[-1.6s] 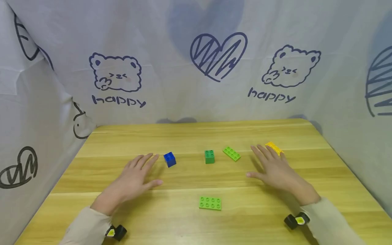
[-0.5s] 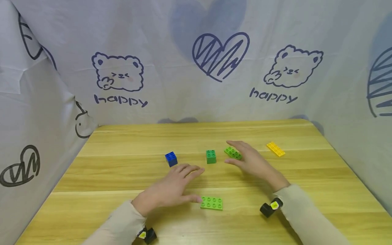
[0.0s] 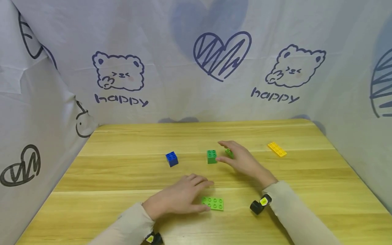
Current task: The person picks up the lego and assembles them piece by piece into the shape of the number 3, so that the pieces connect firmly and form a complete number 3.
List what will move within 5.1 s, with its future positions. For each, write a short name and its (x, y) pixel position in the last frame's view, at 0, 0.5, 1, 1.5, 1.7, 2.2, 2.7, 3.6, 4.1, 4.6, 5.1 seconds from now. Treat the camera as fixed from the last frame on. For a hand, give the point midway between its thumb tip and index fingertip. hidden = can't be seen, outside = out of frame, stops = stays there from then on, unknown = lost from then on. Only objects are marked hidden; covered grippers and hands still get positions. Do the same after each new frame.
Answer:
lime green flat lego plate: (213, 203) (213, 203) (213, 203) (213, 199) (212, 199) (213, 198) (212, 198) (212, 195) (211, 196) (208, 195) (207, 194)
green square lego brick: (211, 157) (211, 157) (212, 157) (212, 157) (212, 157) (215, 158) (219, 164) (222, 177) (220, 185) (218, 190) (217, 192)
right hand: (216, 148) (210, 148) (209, 150) (208, 153) (208, 153) (210, 154) (214, 160) (216, 173) (215, 181) (213, 187) (212, 189)

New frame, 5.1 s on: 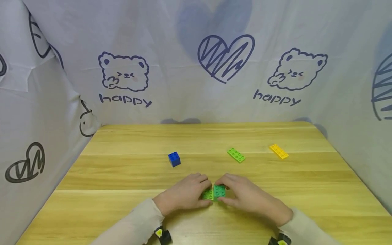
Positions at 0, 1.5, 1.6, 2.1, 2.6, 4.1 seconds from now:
right hand: (214, 189) (216, 189) (215, 189) (215, 187) (215, 187) (231, 152)

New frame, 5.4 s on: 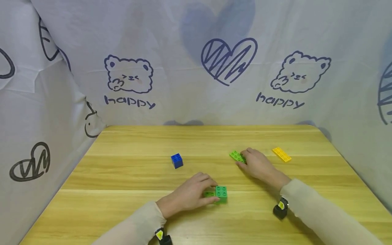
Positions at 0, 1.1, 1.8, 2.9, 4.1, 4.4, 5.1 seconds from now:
lime green flat lego plate: (238, 157) (233, 160) (227, 170) (218, 187) stops
right hand: (236, 156) (232, 159) (227, 170) (219, 186) (216, 187) stops

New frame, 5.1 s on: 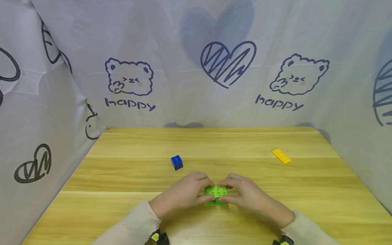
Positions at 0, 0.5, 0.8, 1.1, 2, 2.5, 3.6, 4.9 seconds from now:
blue square lego brick: (177, 162) (177, 162) (177, 162) (177, 162) (177, 162) (177, 162) (179, 161) (205, 173)
left hand: (213, 189) (213, 189) (213, 189) (213, 188) (202, 170) (189, 159) (180, 156) (207, 167)

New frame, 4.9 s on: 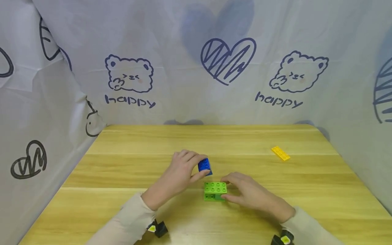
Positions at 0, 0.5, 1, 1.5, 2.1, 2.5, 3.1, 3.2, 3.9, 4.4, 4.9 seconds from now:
blue square lego brick: (205, 167) (218, 172) (220, 179) stops
left hand: (206, 163) (219, 169) (221, 176) (222, 179) (223, 178) (223, 179) (222, 180) (222, 180) (219, 180) stops
right hand: (218, 186) (218, 185) (218, 187) (218, 187) (218, 187) (218, 188) (217, 188) (217, 186) (219, 186) (224, 177) (243, 157)

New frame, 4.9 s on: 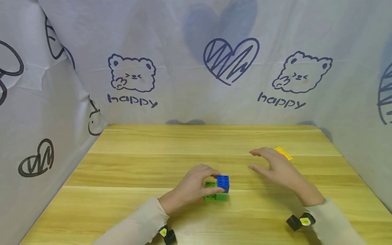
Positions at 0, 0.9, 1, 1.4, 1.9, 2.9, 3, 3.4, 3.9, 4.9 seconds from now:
yellow flat lego plate: (284, 152) (284, 152) (284, 152) (283, 153) (283, 153) (280, 149) (279, 148) (274, 144) (267, 144) (242, 158)
right hand: (245, 157) (273, 149) (275, 150) (278, 152) (279, 154) (278, 150) (277, 149) (273, 147) (265, 146) (240, 158)

